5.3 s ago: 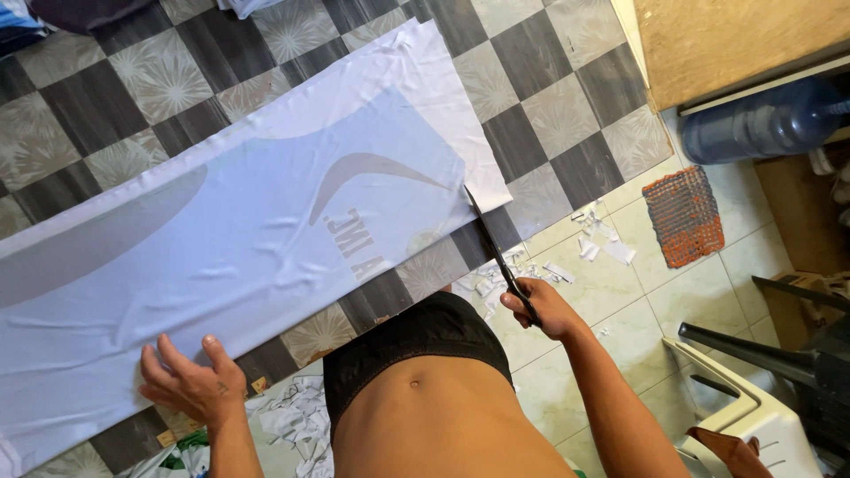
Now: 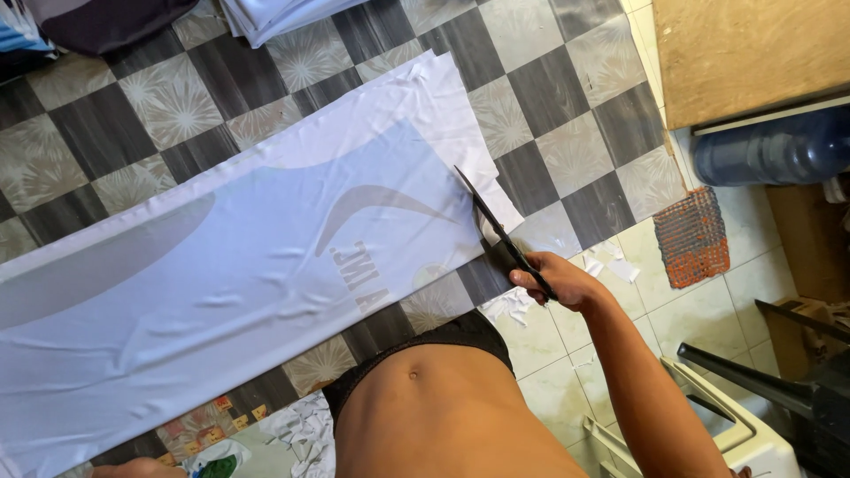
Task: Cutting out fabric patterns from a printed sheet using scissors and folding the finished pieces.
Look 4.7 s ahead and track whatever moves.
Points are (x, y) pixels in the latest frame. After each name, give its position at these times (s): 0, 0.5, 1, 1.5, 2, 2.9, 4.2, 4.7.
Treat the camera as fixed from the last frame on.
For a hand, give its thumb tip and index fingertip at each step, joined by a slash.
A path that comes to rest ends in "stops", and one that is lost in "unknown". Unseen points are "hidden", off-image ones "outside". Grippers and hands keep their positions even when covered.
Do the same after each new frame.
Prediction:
black tailor's scissors: (505, 239) (510, 232) (512, 225) (503, 218) (500, 211) (495, 201) (468, 172) (466, 167)
right hand: (508, 276)/(523, 281) (515, 269)/(539, 274) (521, 265)/(539, 268) (513, 258)/(535, 261) (511, 252)/(534, 257) (504, 240)/(530, 246) (475, 206)/(500, 209) (471, 198)/(496, 202)

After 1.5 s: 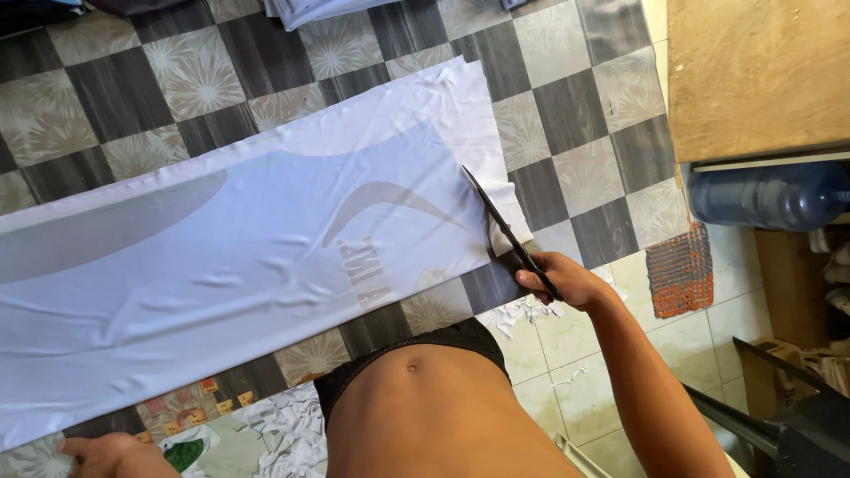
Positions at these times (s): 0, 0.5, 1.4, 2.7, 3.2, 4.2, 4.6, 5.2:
black tailor's scissors: (509, 235) (506, 227) (503, 217) (480, 185) (478, 180) (453, 150) (466, 141) (523, 113)
left hand: (119, 444)/(55, 449) (83, 441)/(68, 449) (49, 446)/(69, 465) (56, 447)/(72, 460) (61, 447)/(77, 460) (77, 437)/(82, 460) (281, 300)/(232, 307) (482, 243)/(461, 206)
right hand: (514, 275)/(534, 280) (512, 269)/(534, 276) (507, 256)/(531, 265) (482, 219)/(506, 226) (480, 211)/(504, 218) (460, 173)/(484, 190) (474, 167)/(494, 185) (547, 136)/(561, 128)

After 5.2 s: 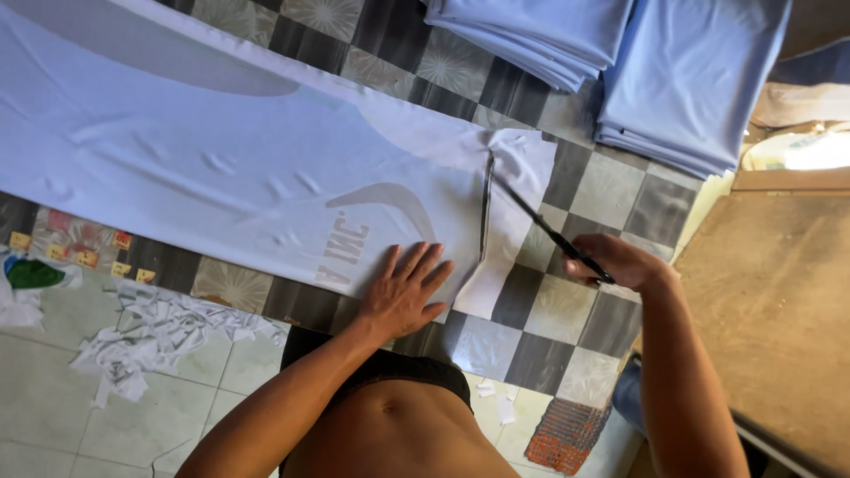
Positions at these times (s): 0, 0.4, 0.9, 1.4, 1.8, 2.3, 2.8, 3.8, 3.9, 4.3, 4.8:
black tailor's scissors: (551, 234) (554, 214) (560, 208) (543, 198) (541, 196) (534, 193) (528, 191) (503, 189) (503, 189) (491, 188) (478, 189)
right hand: (556, 265)/(570, 267) (581, 254)/(591, 247) (597, 245)/(606, 234) (576, 236)/(591, 216) (570, 233)/(579, 218) (562, 228)/(569, 215) (552, 226)/(565, 213) (525, 227)/(545, 214) (525, 230)/(545, 217) (510, 227)/(531, 214) (491, 229)/(514, 221)

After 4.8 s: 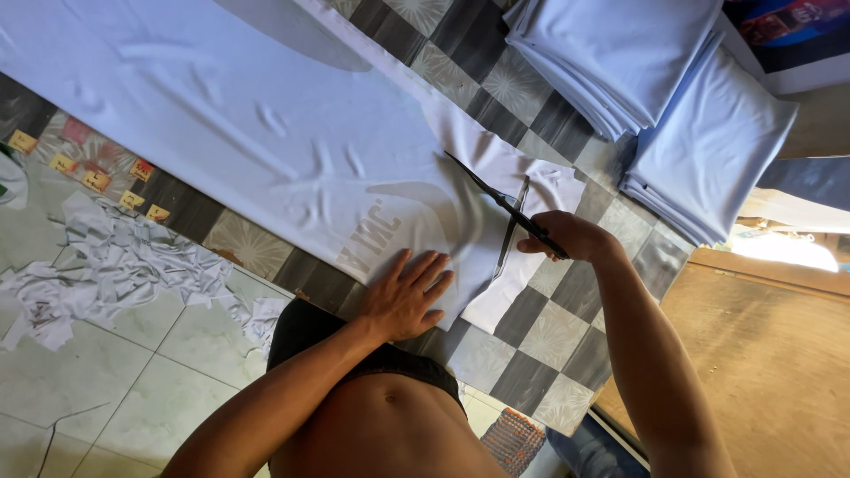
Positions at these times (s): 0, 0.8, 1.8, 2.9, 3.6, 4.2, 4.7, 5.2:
black tailor's scissors: (510, 208) (487, 196) (458, 194) (446, 167) (469, 158) (492, 163) (473, 150) (474, 151)
left hand: (443, 311)/(453, 273) (257, 195)/(212, 156) (258, 202)/(213, 164) (254, 201)/(209, 166) (251, 193)/(211, 158) stops
right hand: (515, 249)/(536, 246) (490, 235)/(510, 238) (445, 229)/(471, 244) (429, 198)/(453, 219) (476, 193)/(501, 202) (503, 202)/(525, 208) (477, 187)/(502, 192) (481, 196)/(505, 197)

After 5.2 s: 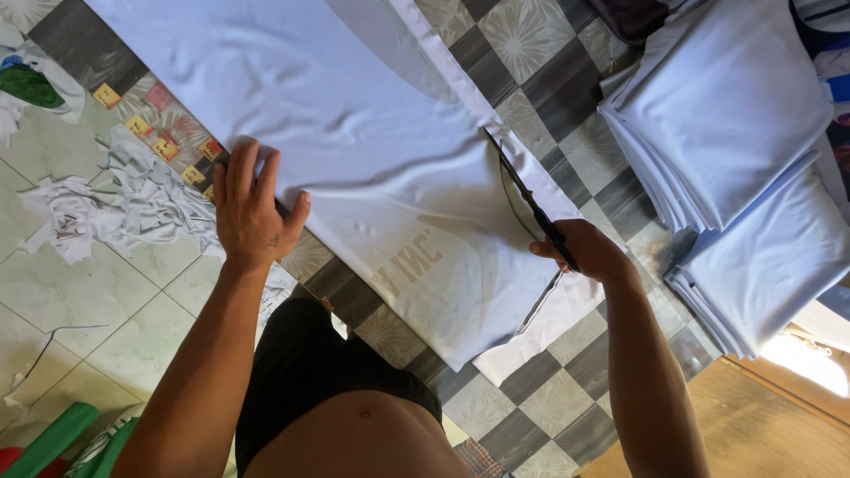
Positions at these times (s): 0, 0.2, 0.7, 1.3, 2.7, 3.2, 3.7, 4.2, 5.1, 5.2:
black tailor's scissors: (533, 203) (531, 199) (522, 186) (518, 177) (495, 141) (482, 125) (474, 113) (458, 96) (440, 75) (437, 70)
right hand: (528, 250)/(551, 257) (525, 245)/(549, 254) (517, 233)/(541, 239) (517, 223)/(539, 230) (499, 190)/(520, 197) (485, 174)/(509, 180) (474, 163)/(499, 170) (458, 147)/(488, 156) (433, 121)/(465, 135) (435, 118)/(466, 134)

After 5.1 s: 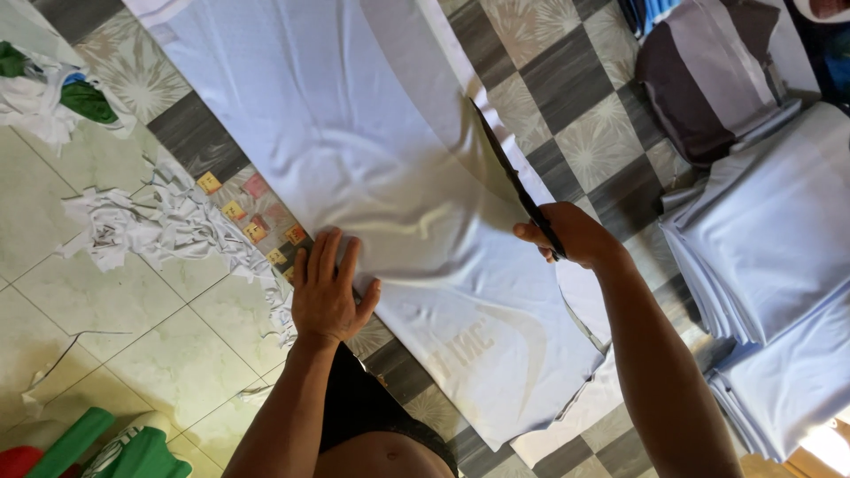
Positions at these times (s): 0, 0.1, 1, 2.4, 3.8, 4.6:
black tailor's scissors: (518, 185) (515, 178) (498, 147) (470, 97) (434, 36) (431, 22)
left hand: (378, 279)/(357, 238) (378, 279)/(358, 238) (377, 279)/(356, 237) (379, 280)/(356, 238) (183, 37)/outside (183, 34)/outside
right hand: (508, 227)/(535, 240) (509, 224)/(535, 237) (490, 189)/(520, 206) (444, 156)/(498, 155) (418, 101)/(461, 101) (417, 84)/(466, 79)

